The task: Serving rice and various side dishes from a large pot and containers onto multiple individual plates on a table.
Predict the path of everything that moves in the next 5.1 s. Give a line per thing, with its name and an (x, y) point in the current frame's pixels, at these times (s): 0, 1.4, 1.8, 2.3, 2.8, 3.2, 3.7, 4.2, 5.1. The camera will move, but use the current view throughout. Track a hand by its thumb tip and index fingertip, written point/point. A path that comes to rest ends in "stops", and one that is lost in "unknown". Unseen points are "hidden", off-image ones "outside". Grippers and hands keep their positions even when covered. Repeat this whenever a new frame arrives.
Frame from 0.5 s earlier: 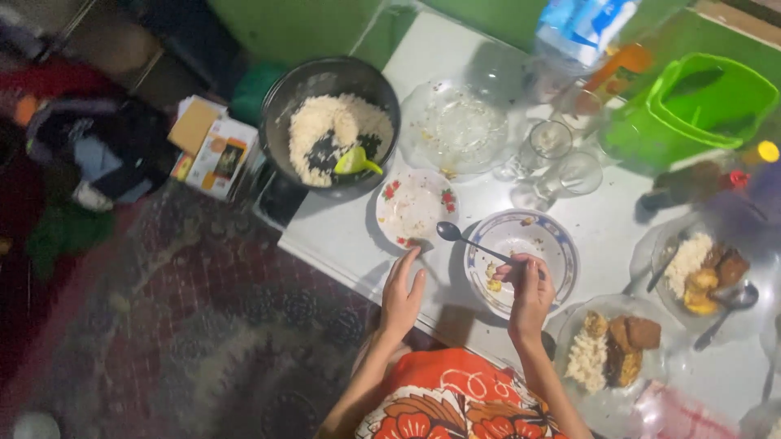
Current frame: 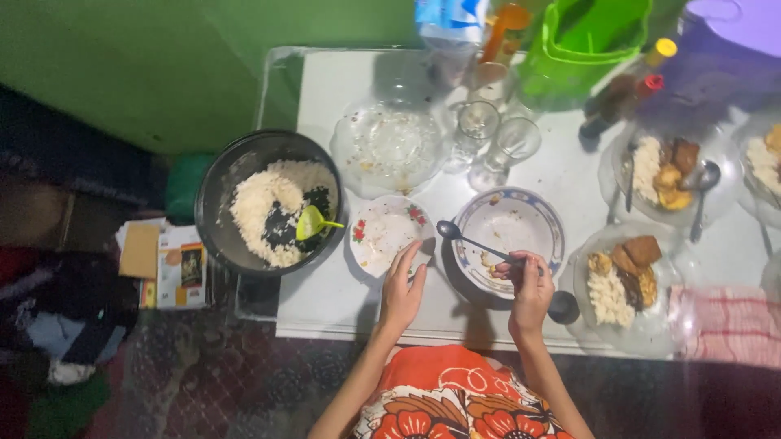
metal spoon: (476, 244) (676, 264) (624, 257) (558, 248) (539, 258) (403, 126) stops
white bowl with blue patterned rim: (508, 241) (508, 241) (508, 241) (508, 241) (513, 242) (511, 242) (502, 243) (441, 207) (399, 137)
left hand: (423, 263)/(420, 240) (590, 279)/(578, 246) (558, 274)/(544, 251) (490, 267)/(463, 248) (479, 263)/(455, 239) (464, 242)/(451, 221) (451, 249)/(445, 224) (392, 233)/(375, 216) (366, 188)/(352, 178)
right hand: (534, 258)/(514, 255) (718, 287)/(685, 278) (676, 272)/(639, 262) (604, 265)/(579, 254) (553, 299)/(546, 284) (558, 291)/(551, 292) (544, 289)/(546, 276) (491, 223)/(491, 216) (438, 172)/(443, 167)

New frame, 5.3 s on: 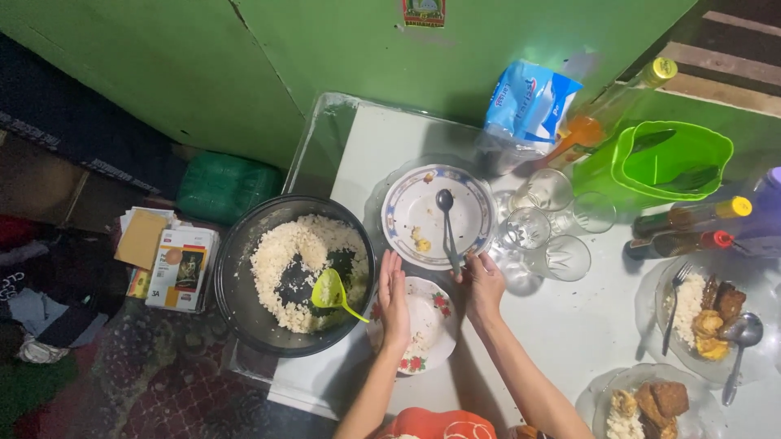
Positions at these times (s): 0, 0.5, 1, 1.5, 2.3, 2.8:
metal spoon: (449, 227) (449, 227) (449, 227) (441, 219) (425, 341) (420, 329)
left hand: (397, 272)/(385, 252) (398, 272)/(389, 252) (392, 311)/(389, 288) (380, 332)/(379, 306) (379, 343)/(370, 319) (373, 342)/(364, 319)
right hand: (466, 255)/(473, 246) (465, 260)/(476, 249) (468, 270)/(486, 251) (443, 242)/(450, 233) (453, 363)/(443, 341) (454, 341)/(454, 321)

